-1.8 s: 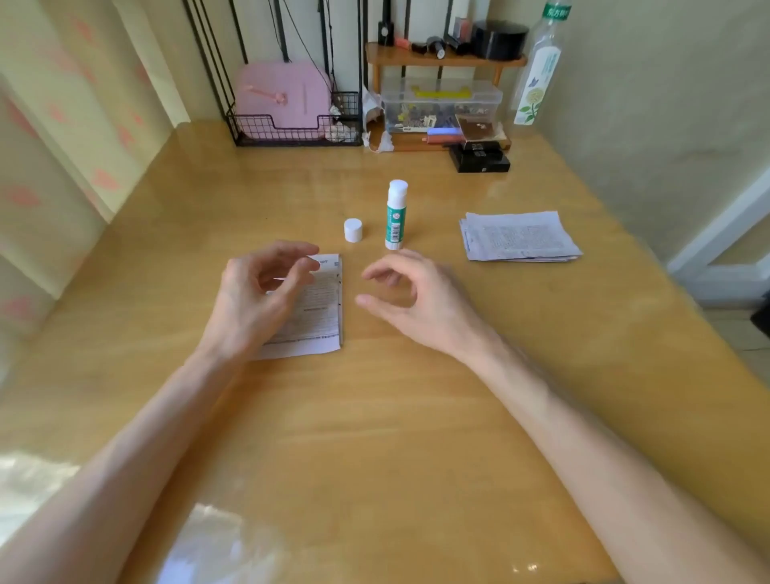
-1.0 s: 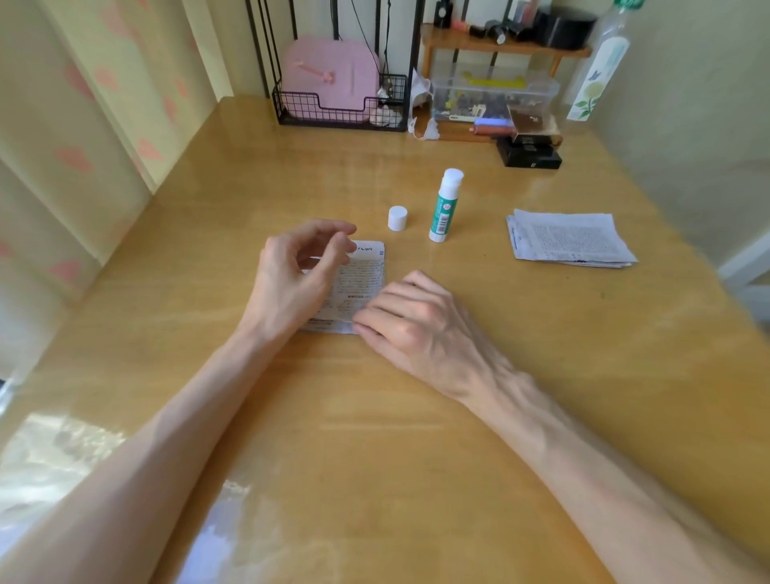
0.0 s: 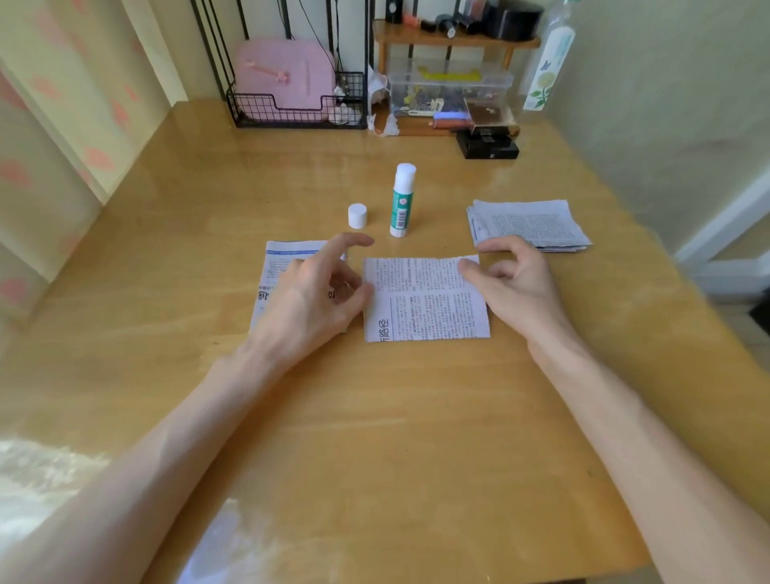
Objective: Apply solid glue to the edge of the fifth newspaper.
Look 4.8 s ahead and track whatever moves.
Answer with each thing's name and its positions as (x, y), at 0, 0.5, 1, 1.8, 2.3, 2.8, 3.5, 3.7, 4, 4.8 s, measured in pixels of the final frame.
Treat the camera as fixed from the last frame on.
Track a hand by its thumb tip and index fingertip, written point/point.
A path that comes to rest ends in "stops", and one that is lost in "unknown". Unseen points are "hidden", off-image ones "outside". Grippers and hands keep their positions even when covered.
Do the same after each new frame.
newspaper piece: (425, 299) (444, 314) (441, 314) (442, 313) (440, 317) (429, 324) (420, 329) (419, 330) (422, 330) (416, 321)
green and white glue stick: (402, 200) (402, 200) (402, 200) (441, 201) (415, 254) (392, 282) (382, 280) (380, 279) (384, 280) (383, 274)
left hand: (366, 288)/(372, 248) (392, 298)/(392, 275) (408, 336)/(395, 283) (397, 317)/(379, 274) (400, 334)/(383, 282) (397, 335)/(387, 281) (399, 339)/(386, 284) (398, 339)/(386, 284) (405, 337)/(382, 280) (407, 340)/(383, 272)
right hand: (461, 258)/(478, 247) (466, 277)/(488, 260) (403, 234)/(424, 210) (437, 200)/(445, 196) (408, 265)/(413, 248) (387, 297)/(390, 277) (371, 296)/(410, 281) (374, 293)/(410, 284) (381, 294)/(402, 283) (389, 284)/(394, 272)

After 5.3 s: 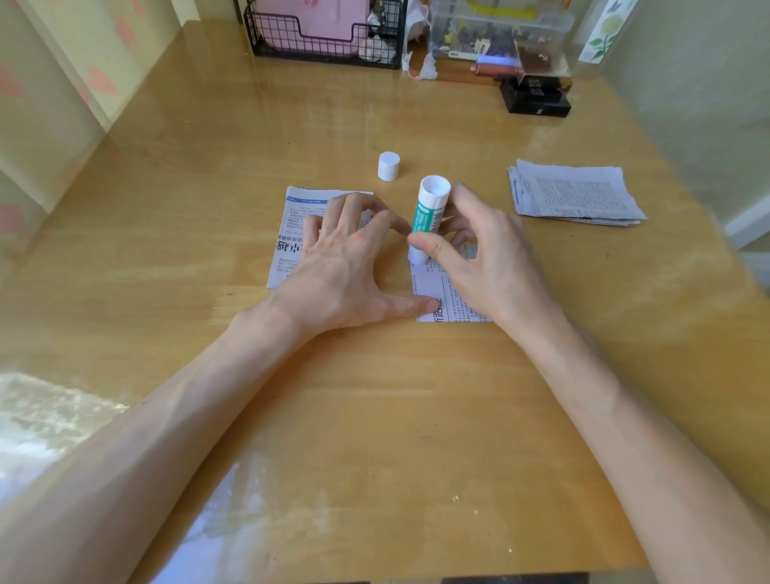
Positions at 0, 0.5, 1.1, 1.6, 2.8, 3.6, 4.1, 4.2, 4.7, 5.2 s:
newspaper piece: (448, 287) (443, 285) (464, 282) (458, 300) (456, 291) (459, 301) (452, 297) (450, 295) (451, 289) (448, 286)
green and white glue stick: (427, 219) (428, 215) (466, 198) (439, 253) (443, 243) (442, 252) (433, 251) (434, 246) (433, 228) (428, 215)
right hand: (410, 233)/(434, 222) (426, 229)/(427, 215) (452, 209)/(456, 180) (429, 274)/(435, 249) (444, 262)/(439, 240) (428, 269)/(440, 252) (431, 271)/(431, 249) (430, 266)/(434, 246) (426, 246)/(436, 228) (421, 234)/(429, 213)

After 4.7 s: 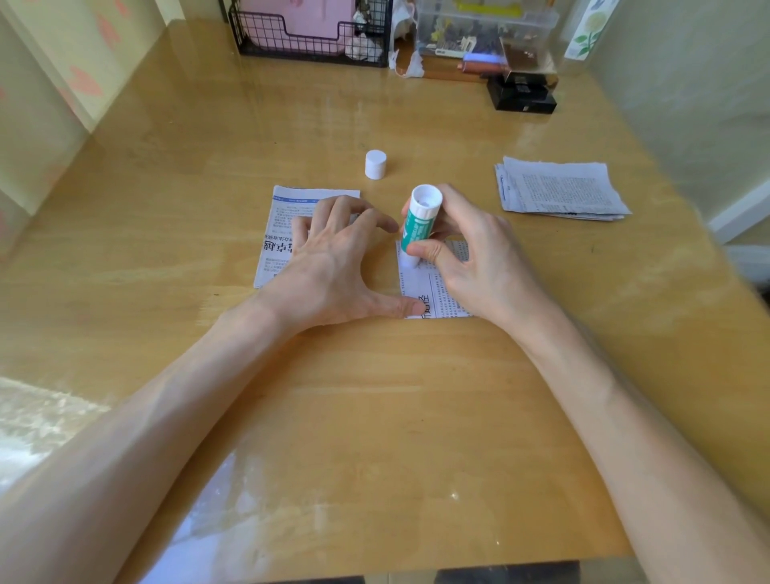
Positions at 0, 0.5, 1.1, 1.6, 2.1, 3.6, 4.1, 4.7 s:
newspaper piece: (438, 285) (435, 282) (446, 280) (452, 280) (446, 285) (456, 280) stops
green and white glue stick: (419, 225) (414, 212) (432, 191) (441, 198) (421, 207) (444, 209) (458, 207) (471, 211)
left hand: (429, 308)/(399, 227) (432, 310)/(398, 227) (430, 310)/(394, 226) (428, 311)/(405, 242) stops
right hand: (413, 243)/(421, 225) (407, 231)/(415, 211) (422, 206)/(432, 187) (427, 208)/(449, 189) (406, 220)/(431, 202) (437, 224)/(444, 207) (438, 222)/(462, 205) (461, 226)/(469, 208)

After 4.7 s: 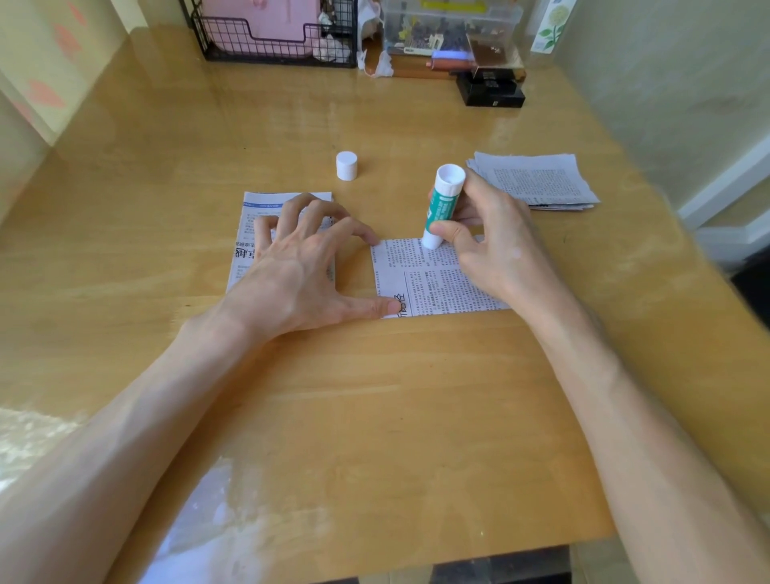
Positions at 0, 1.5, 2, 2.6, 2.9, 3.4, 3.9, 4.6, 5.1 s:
green and white glue stick: (442, 207) (454, 205) (466, 209) (478, 204) (485, 207) (492, 202) (498, 206) (564, 164) (412, 210)
right hand: (433, 223)/(439, 204) (437, 220)/(459, 206) (466, 229)/(461, 206) (466, 221)/(476, 195) (484, 228)/(478, 203) (474, 217)/(493, 201) (494, 226)/(489, 204) (546, 177)/(568, 145) (403, 220)/(409, 189)

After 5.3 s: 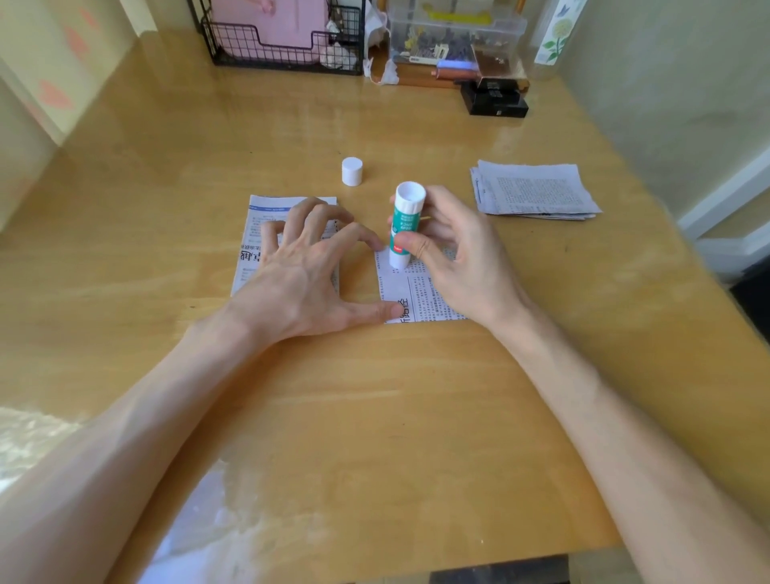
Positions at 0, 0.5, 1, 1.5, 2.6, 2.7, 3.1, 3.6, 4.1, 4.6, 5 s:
newspaper piece: (426, 287) (428, 287) (431, 286) (438, 284) (440, 283) (440, 282) stops
green and white glue stick: (404, 224) (409, 225) (416, 225) (426, 228) (449, 225) (452, 226) (457, 225) (467, 227) (471, 224) (479, 228) (487, 224)
right hand: (401, 235)/(410, 220) (390, 235)/(420, 221) (405, 236)/(428, 228) (427, 239)/(429, 227) (429, 235)/(457, 230) (436, 237)/(455, 230) (440, 235)/(461, 228) (459, 243)/(454, 225) (451, 237)/(471, 229) (474, 246)/(467, 229) (466, 239)/(486, 225)

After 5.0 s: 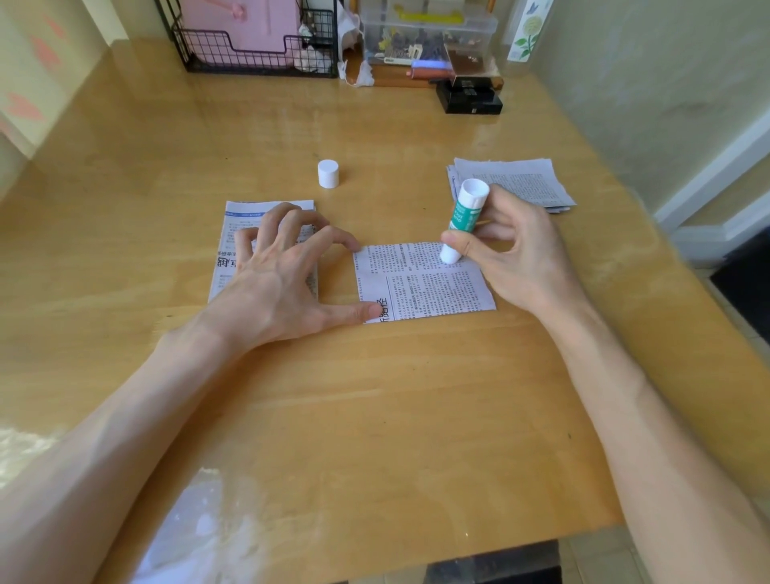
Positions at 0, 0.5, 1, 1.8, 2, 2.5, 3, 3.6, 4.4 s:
newspaper piece: (423, 281) (424, 280) (423, 281) (422, 280) (417, 282) (408, 285) (406, 285) (408, 289) (404, 280)
green and white glue stick: (462, 220) (474, 224) (481, 221) (441, 204) (395, 223) (388, 228) (384, 228) stops
left hand: (382, 312)/(357, 249) (382, 312)/(359, 248) (382, 314)/(358, 250) (383, 312)/(358, 249) (383, 310)/(358, 247) (381, 312)/(357, 247) (380, 312)/(358, 247) (384, 298)/(360, 251) (383, 296)/(359, 247)
right hand: (441, 236)/(461, 222) (463, 243)/(462, 222) (469, 239)/(470, 218) (431, 216)/(437, 184) (398, 236)/(400, 208) (380, 241)/(384, 224) (365, 242)/(385, 237) stops

